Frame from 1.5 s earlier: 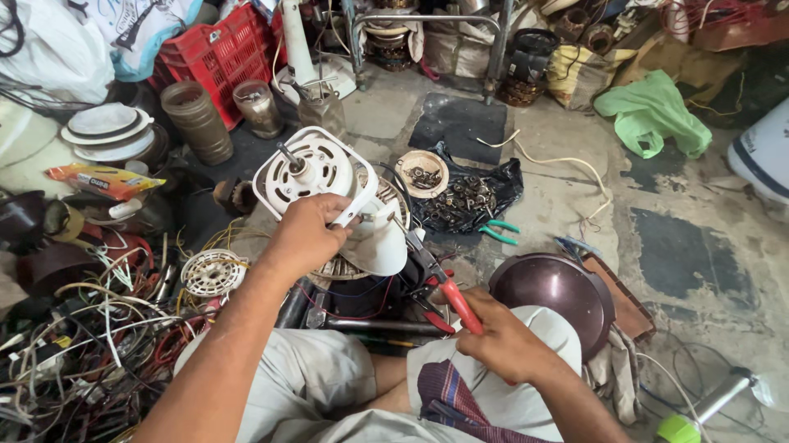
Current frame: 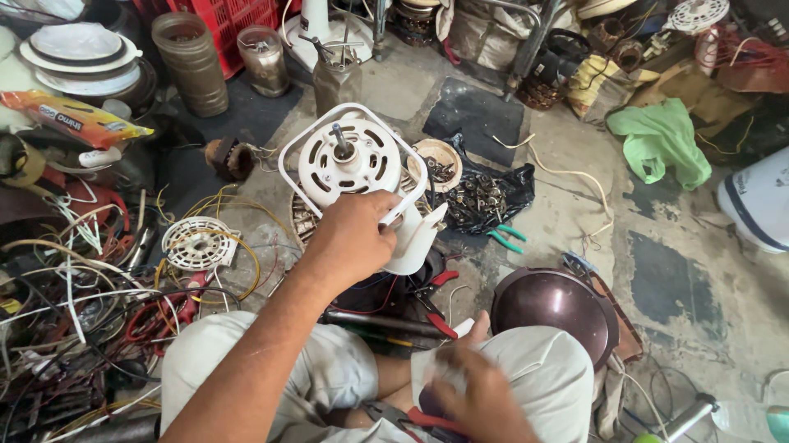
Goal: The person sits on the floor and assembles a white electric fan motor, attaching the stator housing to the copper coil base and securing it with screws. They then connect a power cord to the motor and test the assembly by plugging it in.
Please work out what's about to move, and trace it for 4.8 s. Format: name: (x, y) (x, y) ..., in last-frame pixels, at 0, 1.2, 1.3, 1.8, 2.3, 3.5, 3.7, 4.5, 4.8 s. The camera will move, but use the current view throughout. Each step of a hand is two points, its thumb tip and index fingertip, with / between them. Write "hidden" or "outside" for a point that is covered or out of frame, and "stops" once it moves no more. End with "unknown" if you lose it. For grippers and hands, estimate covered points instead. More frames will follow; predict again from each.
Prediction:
white fan motor housing with square frame: (355, 170) (354, 170) (354, 169) (357, 170) (360, 168) hidden hidden (363, 194) (363, 194)
long metal bolt: hidden (412, 230) (411, 229) (412, 231) (410, 229) hidden hidden (501, 285) (495, 301)
right hand: (437, 371)/(446, 349) (412, 245)/(421, 232) (410, 242)/(419, 229) (408, 245)/(418, 228) (410, 239)/(415, 228) (273, 332)/(276, 334) (281, 324)/(282, 326) (506, 296)/(498, 287) (510, 300)/(499, 298)

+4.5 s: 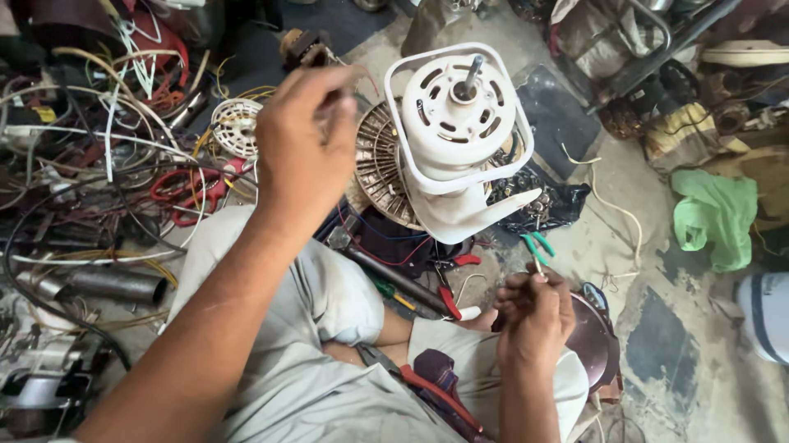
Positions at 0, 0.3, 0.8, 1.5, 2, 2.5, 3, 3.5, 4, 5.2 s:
long metal bolt: (538, 267) (516, 281) hidden hidden hidden hidden hidden (141, 291) (139, 296) (135, 293)
left hand: (346, 107)/(351, 84) (389, 266)/(396, 260) (480, 329)/(471, 302) (478, 326)/(484, 316) (490, 320)/(478, 313) (398, 275)/(396, 258) (56, 316)/(46, 315) (19, 362)/(5, 368) (7, 372)/(6, 372) (60, 355)/(66, 353)
right hand: (539, 279)/(533, 269) (531, 285)/(520, 280) (505, 204)/(507, 190) (472, 204)/(458, 188) (531, 222)/(531, 219) (435, 248)/(433, 261) (142, 291)/(122, 291) (143, 285)/(145, 278) (142, 297)/(135, 283) (143, 280)/(128, 275)

